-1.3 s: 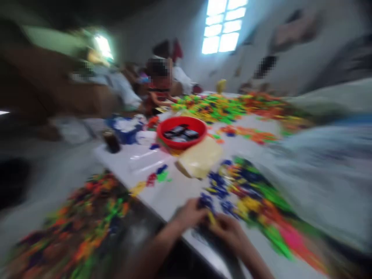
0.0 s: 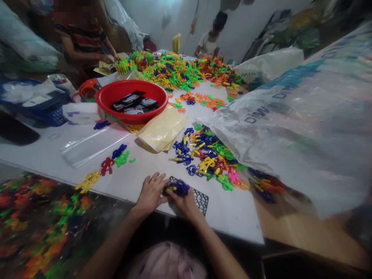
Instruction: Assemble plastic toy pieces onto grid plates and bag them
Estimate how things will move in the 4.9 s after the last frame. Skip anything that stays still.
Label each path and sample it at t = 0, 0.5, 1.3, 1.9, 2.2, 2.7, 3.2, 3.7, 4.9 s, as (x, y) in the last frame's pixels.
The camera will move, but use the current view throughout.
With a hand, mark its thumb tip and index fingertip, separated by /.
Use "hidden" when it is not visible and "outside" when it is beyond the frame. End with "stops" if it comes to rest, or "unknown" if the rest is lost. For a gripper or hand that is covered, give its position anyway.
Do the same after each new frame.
black plastic grid plate: (188, 198) (187, 196) (186, 196) (185, 191) (186, 190) (190, 191) (190, 193) (189, 189) (190, 186)
blue toy piece with yellow peg: (178, 188) (160, 182) (165, 181) hidden hidden hidden hidden hidden hidden
yellow toy piece: hidden hidden hidden hidden (210, 161) (195, 171) (186, 181) (167, 168) hidden
blue toy piece with yellow peg: hidden hidden hidden hidden (184, 163) (184, 163) (184, 163) (184, 163) (167, 165)
left hand: (164, 196)/(169, 182) (162, 193)/(167, 177) (160, 192)/(165, 174) (167, 175)/(169, 175) (167, 176)/(168, 175) (170, 178)/(170, 175) (170, 179)/(171, 173) (172, 170)/(168, 162) (176, 169)/(170, 156)
right hand: (167, 191)/(168, 187) (164, 187)/(164, 184) (163, 185)/(163, 182) (180, 175)/(179, 175) (200, 171)/(197, 170) (201, 182)/(199, 178) (177, 184)/(176, 186) (169, 178)/(167, 178) (171, 173)/(168, 171)

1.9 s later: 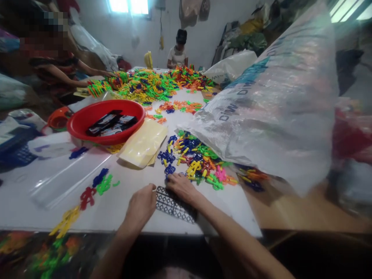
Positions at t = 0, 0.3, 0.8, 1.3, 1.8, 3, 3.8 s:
black plastic grid plate: (174, 205) (176, 203) (180, 204) (180, 206) (178, 202) (178, 198) (178, 197)
yellow toy piece: hidden (197, 166) (183, 179) (174, 194) (154, 184) hidden hidden
blue toy piece with yellow peg: hidden (171, 175) (171, 175) (171, 175) (171, 175) (154, 181) (152, 178)
blue toy piece with yellow peg: hidden hidden hidden hidden (182, 175) (182, 175) (177, 182)
left hand: (154, 192)/(157, 191) (154, 193)/(156, 191) (157, 195)/(158, 191) (157, 196)/(159, 188) (157, 186)/(154, 177) (162, 184)/(154, 171) (157, 180)/(151, 169)
right hand: (169, 188)/(168, 188) (188, 178)/(186, 178) (192, 190)/(189, 186) (166, 199)/(166, 201) (158, 194)/(156, 195) (160, 188)/(157, 187) (169, 193)/(170, 191)

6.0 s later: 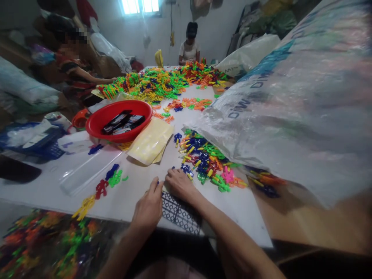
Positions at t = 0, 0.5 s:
black plastic grid plate: (179, 213) (173, 198)
left hand: (157, 196)/(162, 182) (160, 182)/(162, 171)
right hand: (171, 182)/(170, 182) (180, 180)/(179, 173)

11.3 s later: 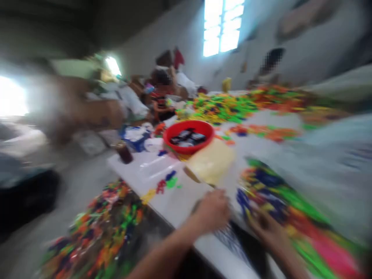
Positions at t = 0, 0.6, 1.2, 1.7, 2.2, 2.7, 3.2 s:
black plastic grid plate: (232, 240) (230, 217) (244, 223) (237, 231) (240, 232) (242, 234) (237, 236)
blue toy piece with yellow peg: hidden (256, 223) (225, 216) (218, 206) (219, 205) hidden hidden
left hand: (231, 212)/(232, 202) (228, 194)/(230, 194) (234, 205)/(230, 193) (229, 209)/(230, 199) (238, 207)/(235, 190) (243, 214)/(241, 198) (229, 207)/(228, 210)

